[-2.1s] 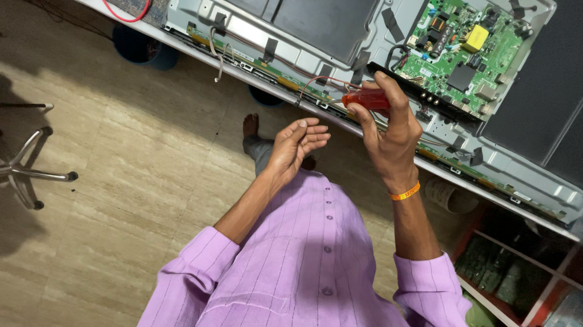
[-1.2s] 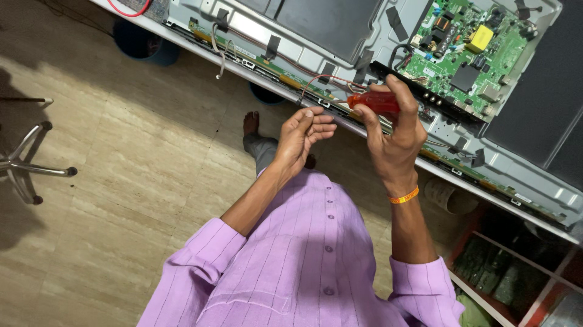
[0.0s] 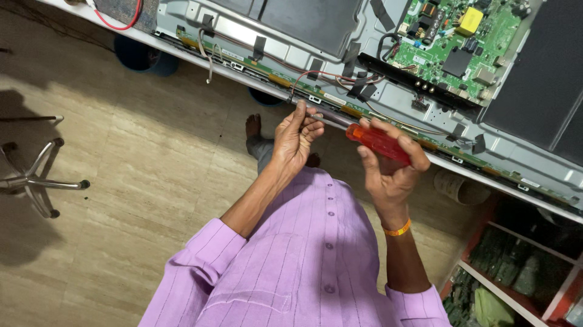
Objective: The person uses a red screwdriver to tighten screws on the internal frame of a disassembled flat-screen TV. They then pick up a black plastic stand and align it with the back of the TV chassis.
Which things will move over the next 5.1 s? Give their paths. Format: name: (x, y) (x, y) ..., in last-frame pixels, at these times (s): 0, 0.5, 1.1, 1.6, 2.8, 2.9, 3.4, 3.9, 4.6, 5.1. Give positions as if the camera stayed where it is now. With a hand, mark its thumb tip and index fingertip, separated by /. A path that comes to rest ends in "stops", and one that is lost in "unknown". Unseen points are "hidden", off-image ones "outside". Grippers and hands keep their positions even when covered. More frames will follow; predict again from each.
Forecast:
red-handled screwdriver: (363, 135) (364, 127) (356, 99) (340, 77) (338, 65) (335, 73) (340, 70) (339, 71) (336, 67) (331, 68)
left hand: (298, 104)/(311, 111) (292, 103)/(316, 110) (306, 134)/(321, 132) (313, 137)/(326, 137) (301, 132)/(315, 129) (299, 132)/(313, 129) (301, 128)/(314, 122) (306, 131)/(317, 125) (307, 130)/(313, 130) (310, 129)/(314, 129)
right hand: (360, 150)/(398, 140) (361, 132)/(417, 120) (349, 105)/(385, 78) (328, 87)/(346, 44) (314, 77)/(328, 28) (314, 83)/(321, 35) (319, 79)/(327, 17) (321, 79)/(334, 25) (315, 80)/(327, 21) (309, 74)/(322, 32)

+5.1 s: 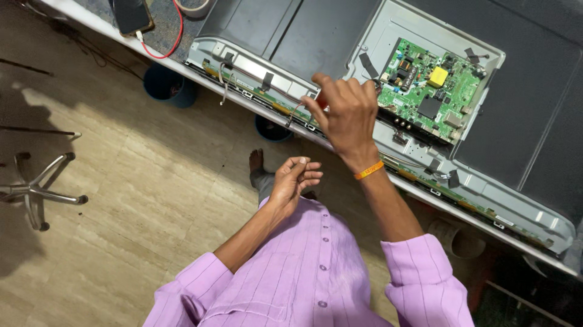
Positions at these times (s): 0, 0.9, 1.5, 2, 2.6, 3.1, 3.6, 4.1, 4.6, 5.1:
red-handled screwdriver: (321, 101) (307, 107) (409, 207) (433, 244) (448, 244) (480, 226) (478, 215) (480, 211) (491, 211) (492, 205)
left hand: (303, 158)/(307, 159) (301, 154)/(303, 153) (325, 161)/(329, 161) (366, 181)/(369, 187) (385, 183)/(386, 197) (332, 221)/(303, 212) (335, 234)/(308, 222) (322, 231)/(309, 226) (325, 218)/(311, 211) (289, 177)/(277, 181)
right hand: (302, 104)/(314, 72) (305, 111)/(306, 79) (423, 214)/(468, 212) (448, 257)/(490, 272) (451, 250)/(511, 270) (475, 228)/(527, 235) (467, 215)/(509, 210) (475, 206)/(507, 198) (472, 202)/(534, 189) (471, 198)/(519, 185)

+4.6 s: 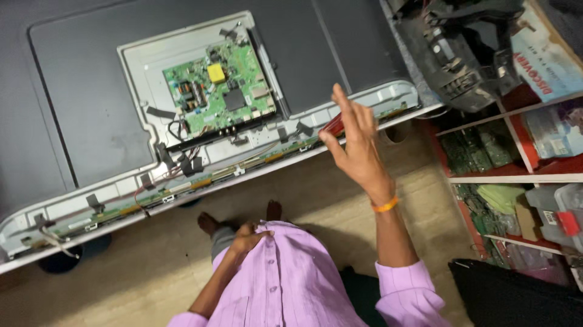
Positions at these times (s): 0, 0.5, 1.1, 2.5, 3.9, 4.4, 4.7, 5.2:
red-handled screwdriver: (332, 128) (330, 122) (327, 117) (346, 98) (330, 121) (329, 120) (333, 118) (334, 119)
left hand: (273, 224)/(261, 229) (218, 224)/(215, 236) (206, 236)/(205, 247) (203, 237)/(204, 247) (203, 234)/(200, 244) (204, 234)/(202, 245) (204, 232)/(202, 244) (208, 227)/(208, 240)
right hand: (318, 132)/(334, 90) (317, 128)/(328, 93) (320, 114)/(334, 85) (334, 78)/(348, 51) (332, 116)/(346, 88) (326, 119)/(342, 91) (326, 111)/(348, 87) (325, 114)/(350, 94)

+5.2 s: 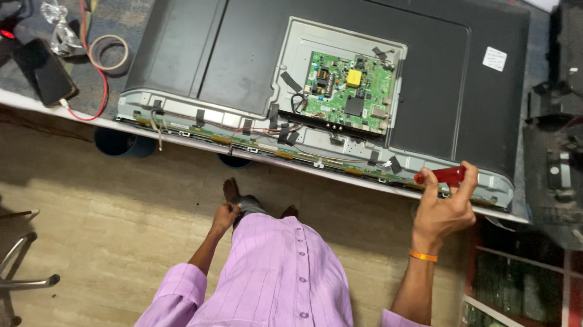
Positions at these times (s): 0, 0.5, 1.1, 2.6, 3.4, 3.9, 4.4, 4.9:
red-handled screwdriver: (432, 177) (459, 154) (426, 106) stops
left hand: (248, 196)/(240, 206) (279, 188)/(273, 188) (303, 189)/(299, 183) (310, 161)/(309, 163) (310, 173)/(309, 174) (342, 169)/(340, 168) (420, 190)/(414, 193) (423, 185)/(419, 189)
right hand: (424, 169)/(462, 165) (452, 148)/(480, 150) (404, 117)/(412, 107) (335, 131)/(335, 126) (336, 134)/(339, 128) (406, 153)/(409, 148) (579, 191)/outside outside

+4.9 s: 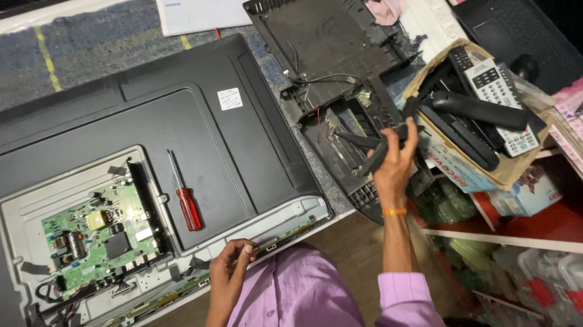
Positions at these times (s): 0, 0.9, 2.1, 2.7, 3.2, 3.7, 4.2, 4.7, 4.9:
pair of black plastic TV stand legs: (378, 150) (235, 152) stops
black speaker cover with small circuit board: (392, 114) (392, 114) (396, 117) (276, 115) (213, 133) (119, 89) (76, 67) (136, 101) (141, 102)
left hand: (249, 246)/(254, 247) (246, 246)/(250, 246) (251, 224)/(252, 226) (241, 197)/(234, 187) (200, 196)/(189, 179) (174, 136)/(127, 88) (61, 115)/(59, 114) (70, 144)/(83, 134) (65, 152)/(78, 142)
right hand: (374, 150)/(381, 129) (267, 166)/(259, 140) (372, 140)/(375, 125) (280, 170)/(265, 162) (246, 175)/(226, 172) (274, 171)/(262, 164) (306, 156)/(298, 148) (398, 183)/(407, 177) (391, 203)/(388, 196)

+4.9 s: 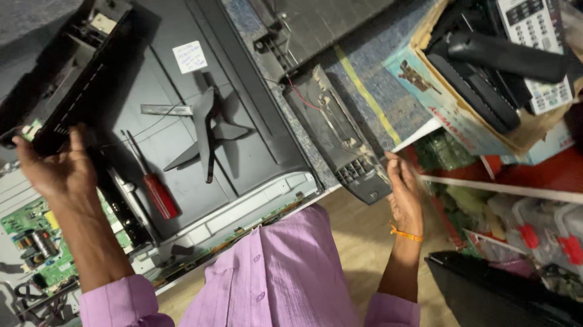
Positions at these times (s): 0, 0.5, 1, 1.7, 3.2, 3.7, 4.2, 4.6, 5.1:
black speaker cover with small circuit board: (68, 73) (16, 84) stops
black speaker cover with red wire: (338, 136) (344, 128) (205, 75) (97, 92) (58, 76) stops
large black plastic back cover: (314, 23) (314, 23) (314, 23) outside (267, 34) (287, 54) (304, 42) (302, 49) (262, 57)
dark metal tweezers: outside outside outside outside (219, 62) (153, 113) (169, 91) hidden hidden
left hand: (4, 136)/(22, 120) (42, 152)/(65, 143) (181, 121)/(189, 110) (78, 115)/(94, 111) (222, 75)/(212, 76) (152, 121)/(140, 105) (169, 116)/(169, 100) (179, 77)/(179, 62) (332, 56)/(341, 30)
right hand: (390, 164)/(387, 156) (412, 173)/(419, 147) (287, 128)/(283, 96) (334, 25)/(336, 17) (312, 149)/(322, 126) (329, 157)/(337, 134) (343, 148)/(351, 126) (337, 154)/(347, 131) (316, 163)/(324, 140)

